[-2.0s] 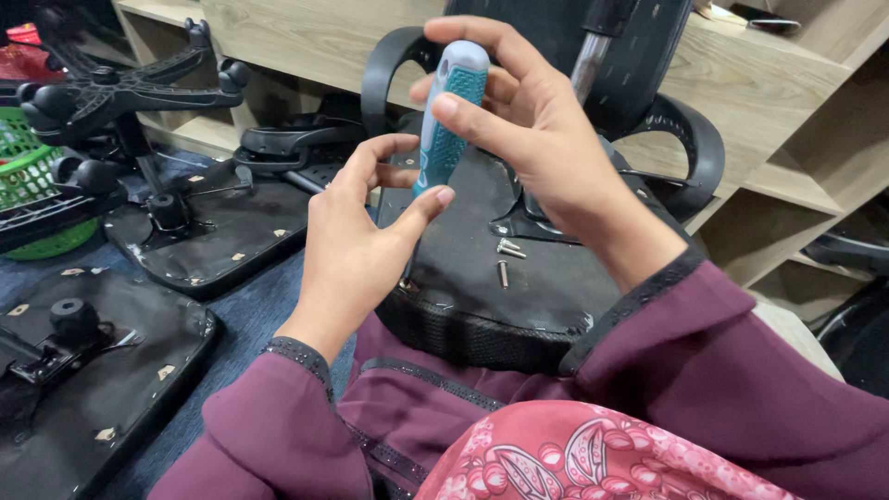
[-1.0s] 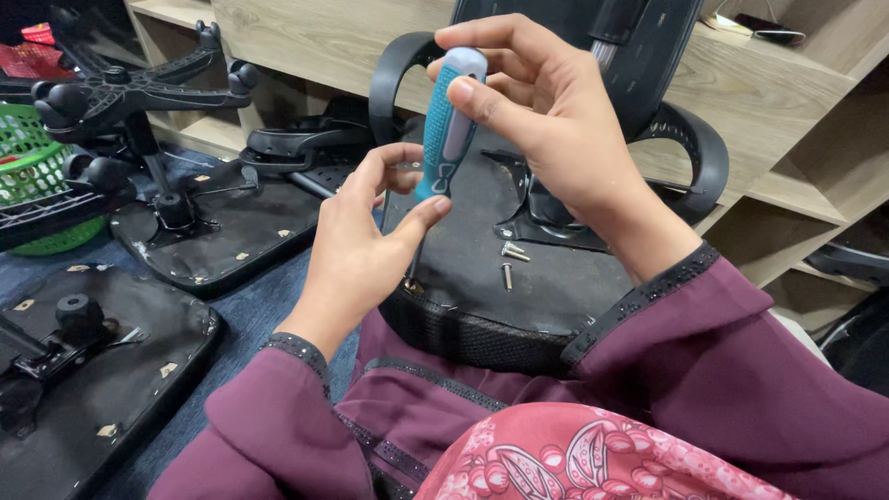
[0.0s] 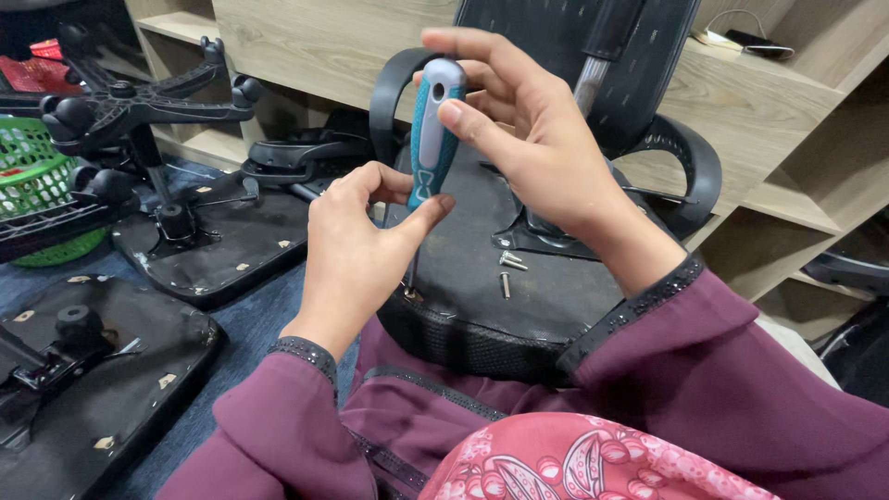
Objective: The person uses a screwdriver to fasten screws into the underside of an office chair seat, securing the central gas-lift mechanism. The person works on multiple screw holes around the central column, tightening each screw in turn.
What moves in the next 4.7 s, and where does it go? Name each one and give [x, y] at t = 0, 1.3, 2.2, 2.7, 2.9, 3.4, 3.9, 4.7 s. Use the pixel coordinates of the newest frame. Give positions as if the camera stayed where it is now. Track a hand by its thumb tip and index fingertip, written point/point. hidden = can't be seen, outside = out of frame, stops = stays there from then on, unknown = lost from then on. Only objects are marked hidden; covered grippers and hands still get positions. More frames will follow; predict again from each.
teal and grey screwdriver: [432, 156] [435, 161] [443, 162] [442, 156] [438, 157] [448, 165] [607, 131] [719, 193]
silver screw: [506, 285] [506, 285] [506, 285] [506, 285] [506, 285] [506, 285] [506, 285] [535, 259]
left hand: [447, 205]/[411, 198] [440, 216]/[423, 185] [438, 216]/[423, 191] [454, 214]/[427, 192] [450, 212]/[424, 187] [440, 217]/[440, 192] [457, 257]/[441, 226] [508, 265]/[502, 253]
right hand: [440, 111]/[426, 47] [436, 115]/[437, 67] [447, 144]/[437, 65] [442, 135]/[448, 56] [457, 122]/[447, 54] [441, 128]/[459, 78] [709, 56]/[693, 71] [764, 138]/[764, 138]

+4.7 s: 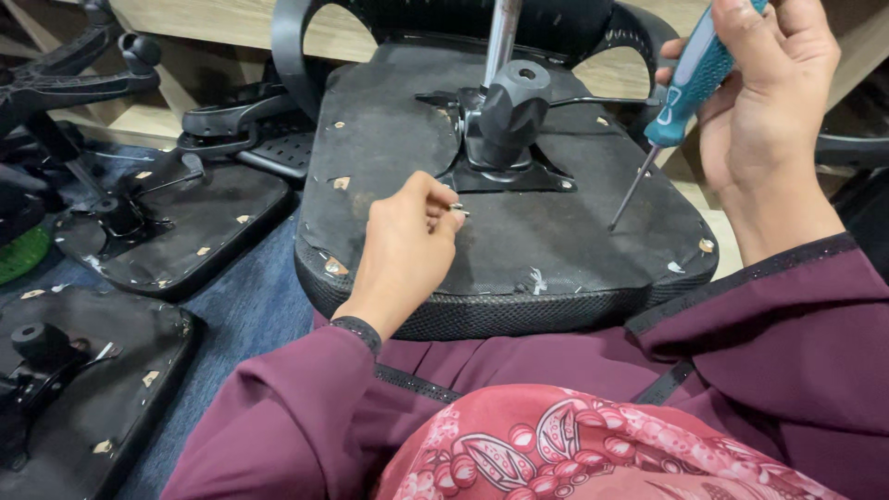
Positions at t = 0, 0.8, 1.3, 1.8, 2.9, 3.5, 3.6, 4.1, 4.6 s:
teal and grey screwdriver: [686, 94] [715, 106] [440, 15] [348, 43] [340, 44] [339, 52] [339, 56] [329, 46] [332, 52]
silver screw: [457, 208] [279, 134] [329, 173] [323, 151] [333, 162] stops
left hand: [456, 213]/[448, 201] [297, 138]/[278, 137] [335, 185]/[329, 179] [347, 191]/[339, 183] [350, 205]/[344, 196] stops
right hand: [735, 17]/[736, 17] [810, 12]/[757, 8] outside outside outside [332, 30]/outside [328, 22]/outside outside outside

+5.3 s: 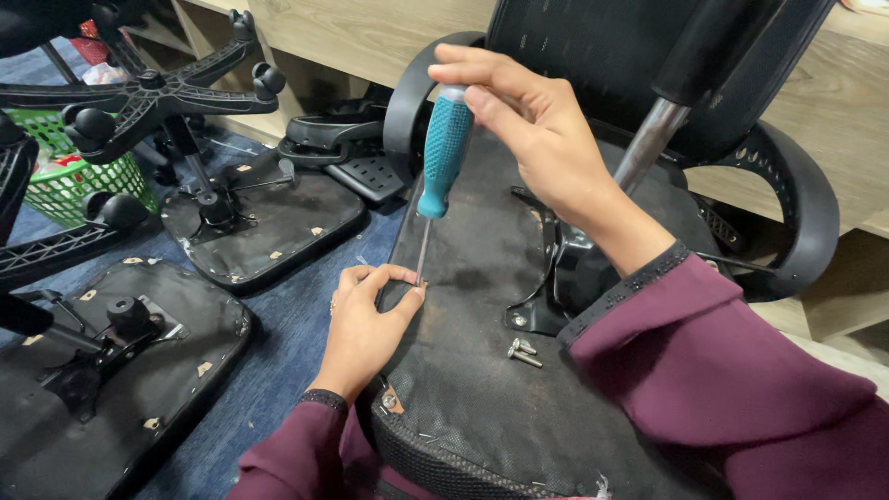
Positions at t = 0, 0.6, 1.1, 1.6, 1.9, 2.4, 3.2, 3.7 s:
right hand: [474, 91]/[442, 75] [456, 98]/[434, 78] [465, 93]/[452, 82] [458, 97]/[447, 78] [476, 95]/[455, 81] [476, 95]/[458, 75] [473, 105]/[450, 79] [468, 109]/[449, 82]

